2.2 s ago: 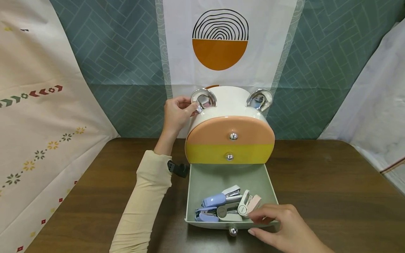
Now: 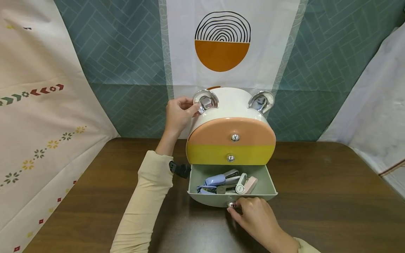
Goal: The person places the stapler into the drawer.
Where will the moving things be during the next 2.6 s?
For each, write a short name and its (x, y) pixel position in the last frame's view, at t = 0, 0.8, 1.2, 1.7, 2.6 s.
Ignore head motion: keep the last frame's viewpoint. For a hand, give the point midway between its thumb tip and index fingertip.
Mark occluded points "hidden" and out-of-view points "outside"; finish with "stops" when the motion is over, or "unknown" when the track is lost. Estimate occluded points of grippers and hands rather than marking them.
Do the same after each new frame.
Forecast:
green drawer with silver knob: (232, 188) (230, 178) (229, 175) (228, 173) (228, 171)
right hand: (231, 209) (231, 194) (231, 187) (231, 183) (228, 180)

